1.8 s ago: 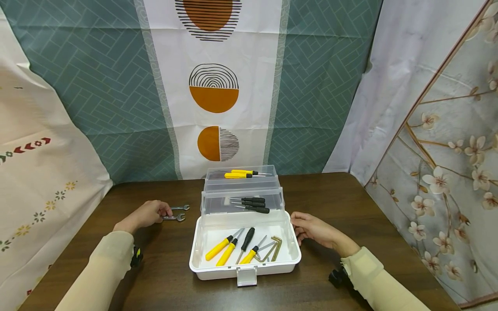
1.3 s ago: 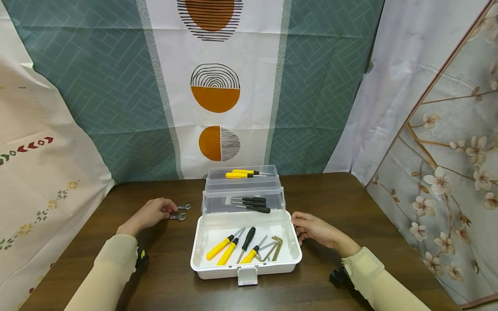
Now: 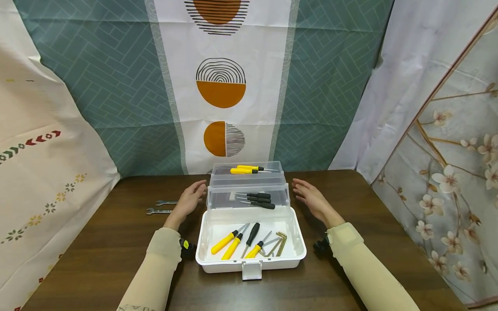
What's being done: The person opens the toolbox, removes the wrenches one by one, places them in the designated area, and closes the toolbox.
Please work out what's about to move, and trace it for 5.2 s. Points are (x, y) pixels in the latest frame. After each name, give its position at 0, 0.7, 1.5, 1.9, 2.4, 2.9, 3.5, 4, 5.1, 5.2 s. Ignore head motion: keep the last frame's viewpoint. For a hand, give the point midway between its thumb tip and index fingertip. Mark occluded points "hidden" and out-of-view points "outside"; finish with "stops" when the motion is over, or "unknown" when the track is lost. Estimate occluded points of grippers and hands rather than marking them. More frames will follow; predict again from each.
left hand: (202, 184) (204, 185) (208, 190) (208, 190) (208, 190) (207, 188) (207, 182) (204, 179) (200, 174) (200, 174)
right hand: (293, 183) (284, 183) (282, 188) (282, 188) (281, 188) (282, 185) (285, 179) (287, 176) (293, 169) (293, 169)

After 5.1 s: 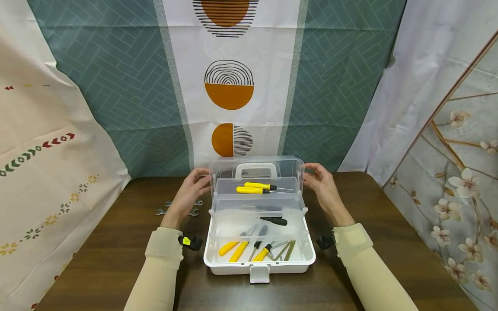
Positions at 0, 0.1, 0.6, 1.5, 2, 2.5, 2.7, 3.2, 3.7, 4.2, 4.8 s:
left hand: (208, 176) (208, 175) (206, 175) (204, 167) (209, 165) (223, 162) (231, 164) (238, 171) (237, 173) (237, 177) (236, 183)
right hand: (301, 172) (302, 172) (303, 169) (303, 171) (304, 172) (305, 173) (305, 174) (305, 175) (302, 167) (281, 177) (280, 184)

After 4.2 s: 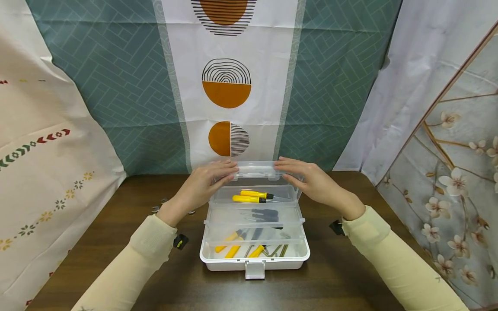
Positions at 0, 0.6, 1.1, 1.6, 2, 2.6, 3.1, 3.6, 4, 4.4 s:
white toolbox with clear lid: (254, 219) (254, 219) (255, 221) (255, 224) (256, 226) (255, 228) (255, 229) (255, 231) stops
left hand: (233, 174) (232, 180) (231, 189) (228, 186) (227, 189) (226, 197) (227, 211) (226, 224) (228, 237) (228, 244)
right hand: (277, 175) (275, 181) (276, 189) (278, 197) (277, 199) (287, 194) (286, 208) (288, 222) (287, 236) (287, 245)

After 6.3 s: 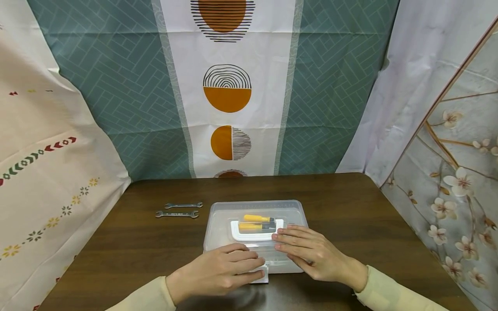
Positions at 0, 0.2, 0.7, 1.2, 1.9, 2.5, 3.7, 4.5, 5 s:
left hand: (255, 275) (258, 276) (265, 283) (264, 284) (266, 295) (268, 277) (263, 276) stops

